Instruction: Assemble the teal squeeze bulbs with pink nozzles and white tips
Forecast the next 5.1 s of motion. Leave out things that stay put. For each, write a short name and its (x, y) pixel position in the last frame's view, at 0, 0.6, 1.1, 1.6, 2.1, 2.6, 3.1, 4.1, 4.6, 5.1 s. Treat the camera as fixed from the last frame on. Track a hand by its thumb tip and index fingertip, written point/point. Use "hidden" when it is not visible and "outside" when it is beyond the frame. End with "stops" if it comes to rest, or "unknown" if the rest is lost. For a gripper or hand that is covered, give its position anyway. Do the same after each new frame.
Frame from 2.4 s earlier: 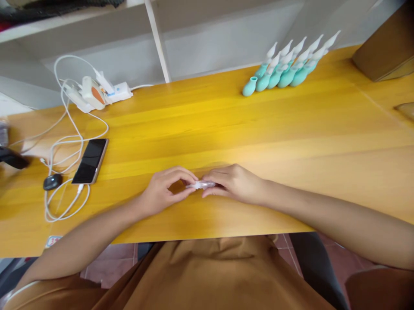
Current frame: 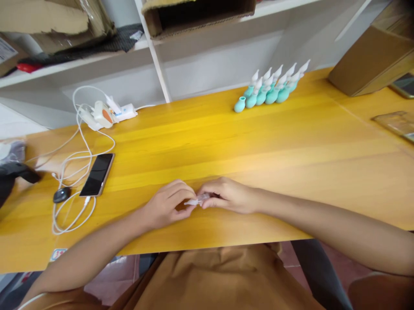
teal squeeze bulb: (239, 106) (238, 105) (240, 103) (227, 128) (204, 174) (199, 177) (204, 180) stops
translucent pink nozzle: (202, 200) (196, 188) (196, 189) (196, 190) (188, 178) (188, 176) (196, 182) stops
white pointed tip: (192, 202) (185, 188) (186, 189) (187, 189) (177, 179) (177, 177) (187, 187) stops
left hand: (193, 204)/(197, 201) (186, 190)/(187, 188) (187, 190)/(187, 189) (187, 191)/(188, 190) (180, 180)/(179, 179) (180, 179)/(178, 176) (189, 191)/(187, 188) (184, 197)/(195, 193) (189, 193)/(190, 193) (191, 192)/(185, 193)
right hand: (201, 202)/(198, 198) (235, 114)/(234, 114) (232, 112)/(233, 112) (231, 115)/(231, 116) (202, 180)/(200, 171) (200, 178)/(196, 171) (199, 166)/(201, 178) (200, 170)/(205, 185) stops

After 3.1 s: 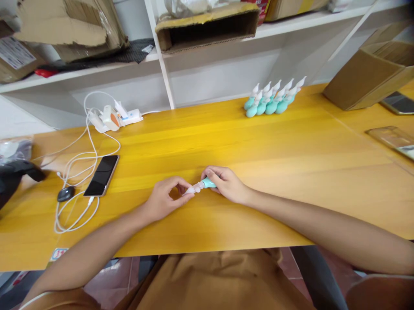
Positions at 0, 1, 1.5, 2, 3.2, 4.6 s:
teal squeeze bulb: (209, 183) (209, 185) (209, 184) (209, 184) (208, 183) (293, 106)
translucent pink nozzle: (199, 186) (199, 190) (199, 189) (199, 189) (194, 185) (299, 96)
white pointed tip: (190, 190) (192, 192) (192, 192) (191, 192) (185, 184) (304, 87)
left hand: (193, 194)/(190, 192) (188, 200)/(199, 196) (192, 196)/(194, 196) (194, 195)/(189, 195) (189, 188)/(186, 183) (187, 188)/(191, 186)
right hand: (203, 170)/(204, 182) (203, 174)/(208, 189) (203, 172)/(206, 186) (203, 173)/(208, 186) (200, 178)/(201, 189) (300, 106)/(299, 100)

